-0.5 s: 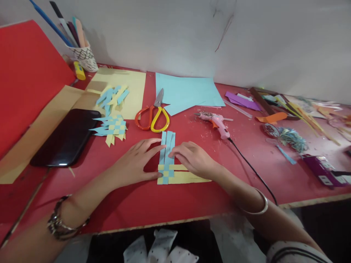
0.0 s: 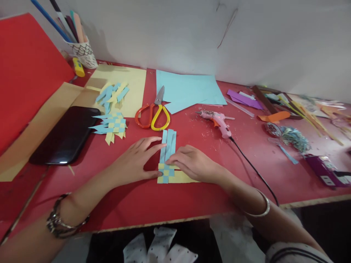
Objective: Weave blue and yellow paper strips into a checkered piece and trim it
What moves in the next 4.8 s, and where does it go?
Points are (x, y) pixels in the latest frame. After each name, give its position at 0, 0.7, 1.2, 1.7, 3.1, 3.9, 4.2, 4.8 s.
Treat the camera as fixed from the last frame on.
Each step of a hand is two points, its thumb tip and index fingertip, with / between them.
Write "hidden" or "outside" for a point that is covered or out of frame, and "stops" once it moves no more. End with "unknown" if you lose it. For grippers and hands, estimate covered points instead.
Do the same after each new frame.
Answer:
blue and yellow woven paper piece with long strips: (169, 170) (170, 170) (171, 170) (171, 188) (148, 163) (154, 159) (159, 160) (163, 156)
left hand: (162, 171)/(166, 146) (161, 170)/(164, 142) (161, 170)/(164, 139) (162, 221)/(175, 189) (138, 162)/(134, 148) (150, 148)/(148, 143) (154, 145)/(153, 139) (169, 149)/(167, 144)
right hand: (174, 164)/(168, 170) (179, 146)/(170, 148) (190, 131)/(184, 124) (194, 134)/(190, 136) (208, 128)/(201, 130) (234, 121)/(229, 123) (233, 131)/(231, 133) (227, 128)/(223, 128)

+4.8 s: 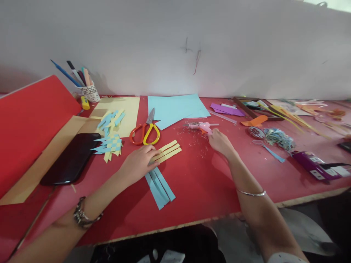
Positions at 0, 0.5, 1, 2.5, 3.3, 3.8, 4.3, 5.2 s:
pink hot glue gun: (204, 127) (205, 121) (203, 123) (208, 115) (180, 137) (174, 140) (173, 141) (181, 137)
left hand: (159, 160)/(158, 156) (156, 159)/(158, 155) (166, 150)/(172, 147) (151, 150)/(149, 152) (123, 155)/(121, 158) (126, 154)/(124, 158) stops
right hand: (210, 136)/(208, 136) (210, 130)/(209, 130) (208, 132)/(206, 132) (207, 127)/(211, 128) (183, 147)/(187, 139) (179, 151)/(182, 143) (180, 152)/(181, 144) (188, 147)/(189, 141)

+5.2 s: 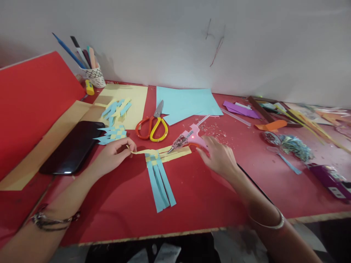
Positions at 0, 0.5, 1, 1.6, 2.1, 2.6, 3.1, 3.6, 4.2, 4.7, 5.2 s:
pink hot glue gun: (192, 136) (200, 135) (207, 134) (214, 132) (229, 124) (227, 134) stops
left hand: (132, 150)/(129, 153) (132, 150)/(129, 153) (132, 149)/(129, 153) (132, 149)/(129, 153) (134, 151)/(131, 155) (139, 153)/(136, 156) (144, 165)/(153, 153) (145, 171)/(158, 160) (147, 171)/(158, 160) (147, 172)/(157, 159) (147, 171)/(155, 159)
right hand: (199, 148)/(199, 141) (207, 145)/(207, 138) (215, 144)/(215, 138) (220, 143)/(221, 141) (225, 137)/(232, 133) (187, 151)/(184, 140) (174, 142)/(172, 141) (188, 146)/(183, 145) (187, 147)/(183, 145) (192, 144)/(189, 144) (169, 163)/(165, 158)

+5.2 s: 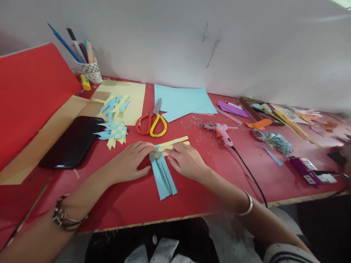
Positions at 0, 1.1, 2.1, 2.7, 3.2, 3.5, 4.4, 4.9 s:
blue and yellow woven paper piece with long strips: (161, 156) (162, 156) (181, 180) (173, 170) (172, 173) (171, 173) (169, 173) (171, 146)
left hand: (149, 164)/(156, 153) (149, 162)/(155, 149) (158, 184)/(167, 170) (166, 174)/(170, 157) (165, 174)/(161, 151) (161, 173)/(163, 151) (158, 169)/(160, 145) (163, 146)/(153, 119)
right hand: (169, 156)/(165, 153) (200, 145)/(197, 145) (218, 156)/(218, 160) (210, 156)/(208, 159) (190, 155)/(187, 145) (182, 150)/(180, 140) (199, 133)/(198, 129) (209, 129)/(207, 127)

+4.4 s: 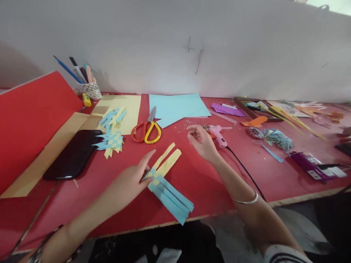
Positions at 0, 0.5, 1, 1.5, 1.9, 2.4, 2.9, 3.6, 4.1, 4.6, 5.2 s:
blue and yellow woven paper piece with long strips: (162, 178) (160, 150) (157, 164) (164, 165) (165, 167) (168, 164) (166, 169) (161, 169) stops
pink hot glue gun: (216, 131) (216, 131) (216, 131) (216, 131) (215, 131) (218, 129) (232, 121) (194, 165) (190, 167) (190, 167) (197, 167)
left hand: (151, 173)/(153, 151) (151, 151)/(142, 127) (146, 169)/(152, 163) (155, 174)/(157, 170) (162, 179)/(160, 175) (170, 169)/(170, 169) (165, 165)/(164, 173) (151, 160)/(152, 171) (151, 161)/(150, 173) (151, 161)/(151, 174) (151, 161)/(153, 170)
right hand: (189, 136)/(187, 132) (198, 131)/(197, 129) (202, 131)/(199, 131) (220, 129)/(218, 127) (217, 142)/(219, 143) (223, 138)/(219, 139) (234, 133)/(233, 134) (193, 181)/(202, 170) (189, 181)/(197, 171) (194, 180)/(196, 171) (201, 180)/(204, 171)

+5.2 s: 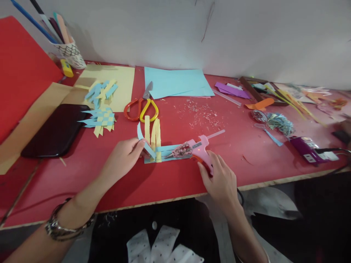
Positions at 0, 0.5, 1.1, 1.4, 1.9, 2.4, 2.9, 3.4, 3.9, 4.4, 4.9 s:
pink hot glue gun: (197, 148) (209, 150) (225, 151) (228, 151) (243, 128) (224, 127) stops
left hand: (147, 140)/(150, 150) (148, 140)/(148, 151) (148, 141)/(148, 151) (147, 141)/(148, 152) (148, 140)/(149, 151) (152, 149)/(152, 153) (154, 155)/(153, 158) (154, 158)/(156, 156) (154, 159)/(156, 157) (154, 159)/(155, 162) (153, 165)/(155, 162)
right hand: (201, 161)/(203, 152) (211, 163)/(214, 154) (225, 165)/(227, 156) (228, 166)/(231, 157) (235, 142)/(241, 139) (164, 145)/(165, 124) (192, 148)/(188, 145) (193, 151)/(191, 153) (194, 154)/(193, 155) (196, 154)/(193, 154) (172, 166)/(163, 161)

